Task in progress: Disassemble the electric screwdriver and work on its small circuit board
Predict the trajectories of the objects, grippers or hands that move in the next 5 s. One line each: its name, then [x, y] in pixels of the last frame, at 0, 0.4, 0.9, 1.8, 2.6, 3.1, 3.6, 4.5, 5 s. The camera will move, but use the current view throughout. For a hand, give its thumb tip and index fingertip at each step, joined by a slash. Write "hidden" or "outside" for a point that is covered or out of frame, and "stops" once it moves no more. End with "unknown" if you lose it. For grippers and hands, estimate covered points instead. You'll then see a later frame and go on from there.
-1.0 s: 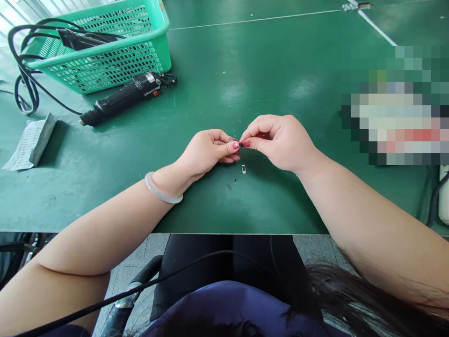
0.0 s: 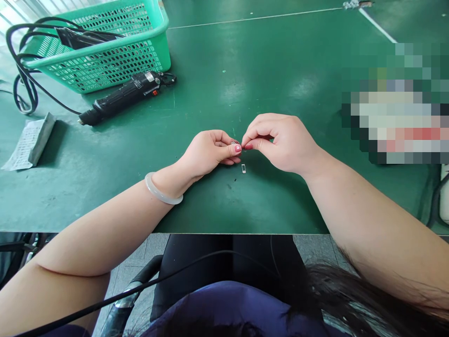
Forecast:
small grey switch housing: [237, 144] [235, 139] [240, 141] [247, 141] [236, 140] [237, 140] [238, 138] [239, 141] [239, 146]
small rectangular metal frame clip: [243, 168] [243, 168] [243, 168] [243, 142] [234, 139] [234, 139] [237, 138] [238, 142] [238, 146]
left hand: [249, 146]/[235, 149] [244, 142]/[232, 143] [244, 150]/[234, 139] [241, 146]/[242, 151] [224, 133]/[219, 145] [225, 134]/[219, 145] [231, 135]/[232, 131] [233, 144]/[235, 141] [234, 147]/[234, 145]
right hand: [245, 142]/[243, 151] [240, 144]/[237, 141] [244, 148]/[247, 146] [248, 147]/[249, 145] [235, 148]/[241, 147] [235, 149]/[241, 147] [237, 146]/[241, 145] [239, 149]/[241, 146] [240, 150]/[241, 150]

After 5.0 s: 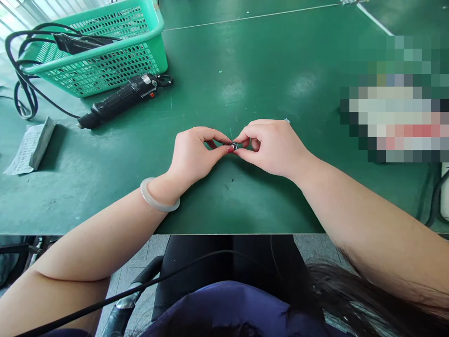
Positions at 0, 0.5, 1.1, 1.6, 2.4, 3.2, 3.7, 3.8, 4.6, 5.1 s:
small grey switch housing: [236, 146] [234, 145] [234, 149] [234, 149] [234, 147] [236, 141] [237, 138] [236, 136] [167, 146] [135, 165]
small rectangular metal frame clip: [234, 147] [233, 146] [232, 149] [233, 149] [233, 148] [236, 141] [236, 138] [237, 136] hidden hidden
left hand: [231, 147]/[231, 146] [229, 147]/[230, 146] [224, 149]/[227, 149] [227, 149]/[227, 148] [231, 151]/[228, 145] [234, 146]/[231, 145] [238, 144]/[235, 138] [240, 139]/[235, 137] [183, 152]/[183, 151] [112, 185]/[128, 174]
right hand: [237, 151]/[238, 151] [236, 150]/[237, 149] [235, 152]/[236, 152] [237, 153]/[238, 152] [236, 153]/[238, 152] [241, 147]/[241, 143] [241, 145]/[243, 141] [239, 145]/[242, 141] [227, 166]/[223, 158] [213, 197]/[209, 194]

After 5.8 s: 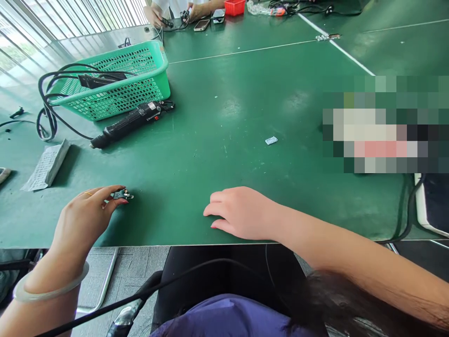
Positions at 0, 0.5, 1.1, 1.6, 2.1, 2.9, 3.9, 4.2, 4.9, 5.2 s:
small grey switch housing: [121, 195] [121, 196] [121, 195] [121, 196] [119, 197] [157, 203] [204, 172] [232, 208] [213, 157] [215, 159]
left hand: [122, 194]/[120, 188] [124, 198]/[116, 190] [124, 196]/[118, 192] [123, 197]/[118, 192] [119, 200]/[120, 195] [159, 203]/[165, 204] [215, 170]/[215, 178] [237, 211]/[239, 219] [216, 154]/[222, 155] [214, 156]/[222, 152]
right hand: [214, 223]/[210, 218] [288, 188]/[285, 191] [283, 191]/[280, 195] [284, 191]/[279, 194] [283, 192]/[279, 195] [283, 192]/[279, 196] [274, 195]/[272, 191] [251, 196]/[255, 176] [249, 177]/[246, 172] [237, 176]/[238, 177]

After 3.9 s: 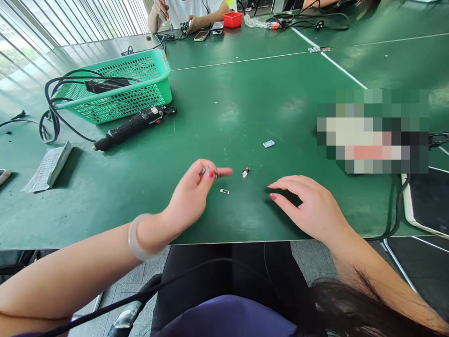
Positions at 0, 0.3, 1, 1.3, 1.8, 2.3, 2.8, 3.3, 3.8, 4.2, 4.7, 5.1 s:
small grey switch housing: [207, 172] [234, 206] [215, 159] [217, 161] [223, 161] [232, 168] [233, 167] [230, 165] [231, 167] [232, 166] [220, 156] [220, 158]
tiny black switch lever: [248, 169] [248, 169] [248, 169] [248, 169] [235, 175] [235, 167] [235, 167] hidden hidden hidden hidden hidden
left hand: [217, 170]/[218, 178] [238, 209]/[240, 217] [218, 156]/[223, 157] [215, 157]/[223, 154] [222, 158]/[228, 156] [231, 165]/[240, 162] [235, 170]/[241, 161] [234, 169]/[236, 160] [234, 169]/[233, 164] [236, 169]/[233, 163] [221, 158]/[222, 150] [218, 156]/[221, 153]
right hand: [273, 195]/[271, 191] [251, 196]/[254, 177] [249, 178]/[246, 173] [238, 177]/[238, 178] [240, 170]/[241, 176] [241, 164]/[239, 171] [241, 165]/[239, 172] [235, 165]/[234, 169] [235, 167]/[233, 170] [236, 166]/[233, 170] [236, 172]/[232, 173] [237, 167]/[235, 171]

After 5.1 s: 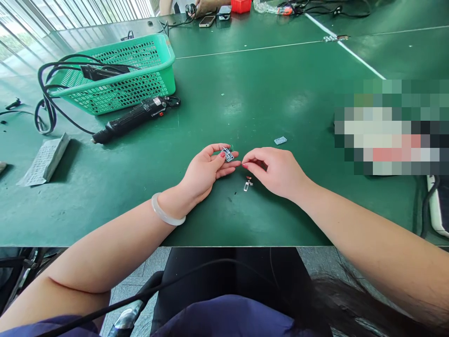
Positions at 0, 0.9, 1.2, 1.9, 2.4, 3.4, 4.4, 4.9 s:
small grey switch housing: [228, 154] [235, 161] [235, 161] [234, 159] [236, 157] [236, 163] [236, 159] [237, 163]
small copper contact piece: [250, 182] [250, 182] [250, 182] [250, 182] [250, 182] [249, 178] [248, 178] [251, 165]
left hand: [226, 152]/[230, 149] [240, 155]/[231, 160] [240, 156]/[231, 159] [238, 157]/[230, 157] [244, 162]/[230, 155] [237, 166]/[233, 157] stops
right hand: [247, 165]/[244, 170] [244, 163]/[240, 166] [244, 163]/[241, 166] [244, 163]/[243, 169] [244, 163]/[242, 158] [250, 172]/[250, 178] [249, 171]/[249, 172] [254, 163]/[252, 169]

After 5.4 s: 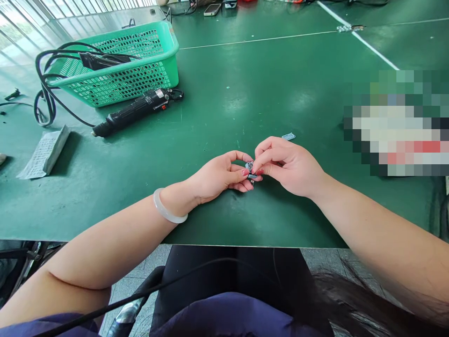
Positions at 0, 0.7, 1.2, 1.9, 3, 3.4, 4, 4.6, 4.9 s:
small grey switch housing: [250, 172] [238, 153] [242, 157] [243, 158] [243, 158] [243, 157] [252, 175] [254, 182] [254, 185]
small rectangular metal frame clip: [251, 184] [251, 184] [259, 164] [246, 160] [247, 160] [246, 161] [257, 164] [256, 179] [256, 183]
left hand: [254, 173]/[251, 166] [238, 158]/[236, 149] [241, 159]/[237, 151] [247, 162]/[242, 154] [246, 162]/[240, 153] [248, 162]/[240, 154] [253, 179]/[254, 167] [257, 185]/[257, 174] [259, 186]/[258, 177]
right hand: [254, 167]/[254, 175] [253, 183]/[251, 179] [262, 162]/[257, 165] [260, 159]/[246, 166] [252, 161]/[245, 160] [253, 160]/[247, 164] [263, 159]/[260, 162] [262, 169]/[255, 181] [261, 169]/[256, 184]

